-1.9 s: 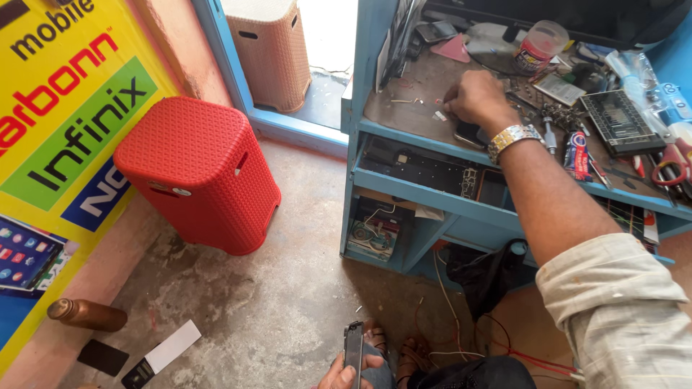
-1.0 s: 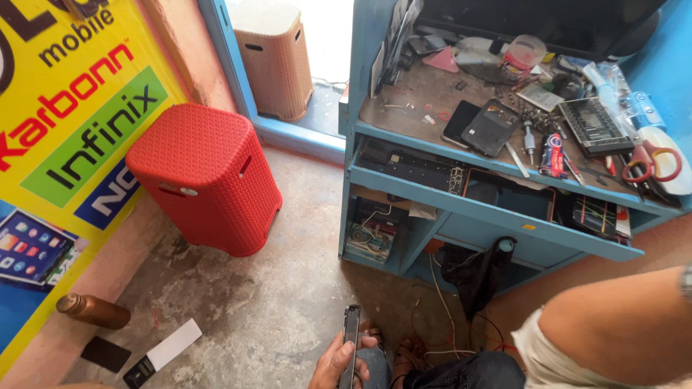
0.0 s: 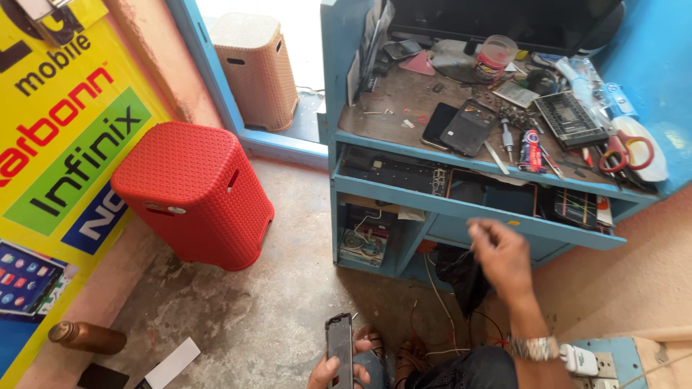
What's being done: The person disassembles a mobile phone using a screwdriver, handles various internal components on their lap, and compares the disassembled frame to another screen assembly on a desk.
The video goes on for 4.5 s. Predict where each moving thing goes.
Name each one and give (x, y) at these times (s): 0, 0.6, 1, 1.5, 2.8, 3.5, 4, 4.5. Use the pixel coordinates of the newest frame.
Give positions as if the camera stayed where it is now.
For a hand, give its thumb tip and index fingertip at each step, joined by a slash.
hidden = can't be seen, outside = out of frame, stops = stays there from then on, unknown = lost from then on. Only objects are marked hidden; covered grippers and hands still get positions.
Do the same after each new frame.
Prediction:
phone frame with silver metal plate: (339, 352) (366, 334) (372, 334) (373, 337) (376, 334) (379, 327) (369, 321) (371, 326)
black phone back cover: (468, 128) (468, 128) (468, 128) (469, 126) (427, 295) (435, 286) (429, 281) (463, 332)
left hand: (334, 351)/(355, 338) (353, 310)/(377, 298) (358, 314)/(385, 297) (361, 316)/(387, 298) (369, 334)/(389, 303) (372, 311)/(392, 299) (361, 303)/(379, 288) (363, 309)/(379, 293)
right hand: (472, 230)/(468, 225) (481, 200)/(472, 206) (474, 144)/(471, 159) (474, 147)/(473, 157) (447, 329)/(448, 337) (454, 318)/(456, 324) (448, 312)/(450, 320) (492, 382)/(496, 385)

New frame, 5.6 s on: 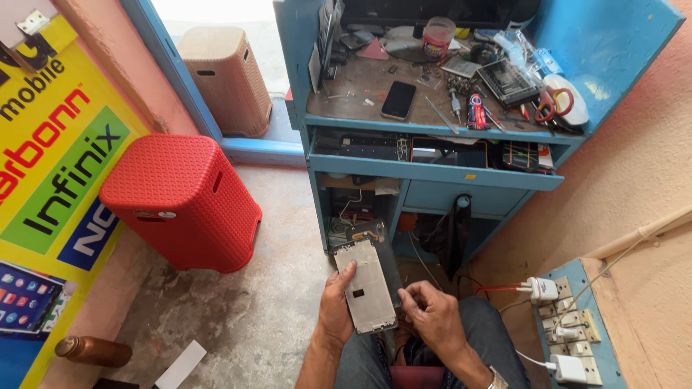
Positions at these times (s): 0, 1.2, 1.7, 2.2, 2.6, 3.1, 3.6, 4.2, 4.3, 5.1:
phone frame with silver metal plate: (365, 286) (401, 267) (392, 269) (382, 281) (380, 291) (377, 282) (382, 284) (389, 276) (392, 251) (363, 100)
black phone back cover: (387, 270) (376, 273) (366, 262) hidden hidden hidden hidden hidden hidden hidden
left hand: (351, 264)/(370, 263) (379, 273)/(361, 235) (365, 272)/(366, 246) (368, 272)/(371, 255) (342, 262)/(359, 255) (339, 263)/(341, 253) (337, 266)/(348, 249) (344, 268)/(345, 253) (340, 268)/(342, 253) (376, 293)/(374, 280)
right hand: (400, 292)/(405, 297) (422, 269)/(415, 275) (408, 270)/(405, 274) (398, 280)/(409, 274) (403, 287)/(395, 283) (383, 317)/(398, 264) (388, 314)/(408, 269) (390, 304)/(413, 258) (394, 280)/(417, 239) (352, 110)/(385, 96)

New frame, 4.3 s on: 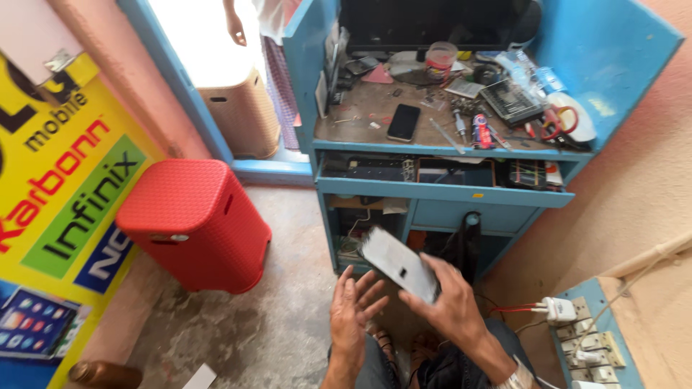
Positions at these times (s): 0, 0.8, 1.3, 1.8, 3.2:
phone frame with silver metal plate: (400, 266) (370, 116) (368, 100) (378, 116) (372, 124)
left hand: (348, 283)/(350, 268) (384, 308)/(382, 295) (388, 308)/(386, 298) (389, 316)/(388, 305) (388, 310)/(387, 302)
right hand: (403, 295)/(425, 253) (358, 126)/(390, 112) (375, 107)/(390, 121) (373, 126)/(402, 123) (431, 316)/(438, 299)

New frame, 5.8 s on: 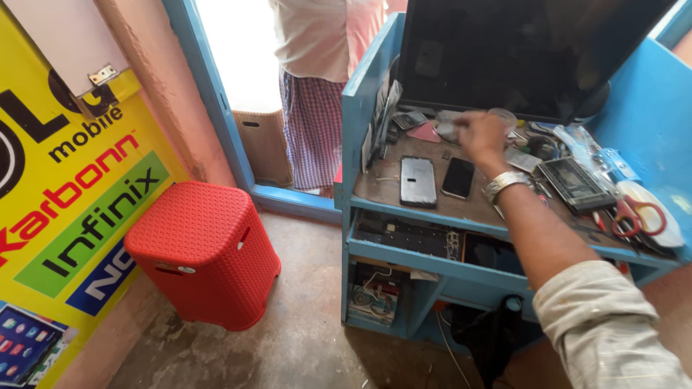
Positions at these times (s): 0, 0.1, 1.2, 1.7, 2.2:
right hand: (459, 129)/(453, 122) (482, 116)/(481, 108) outside outside (529, 321)/(479, 293)

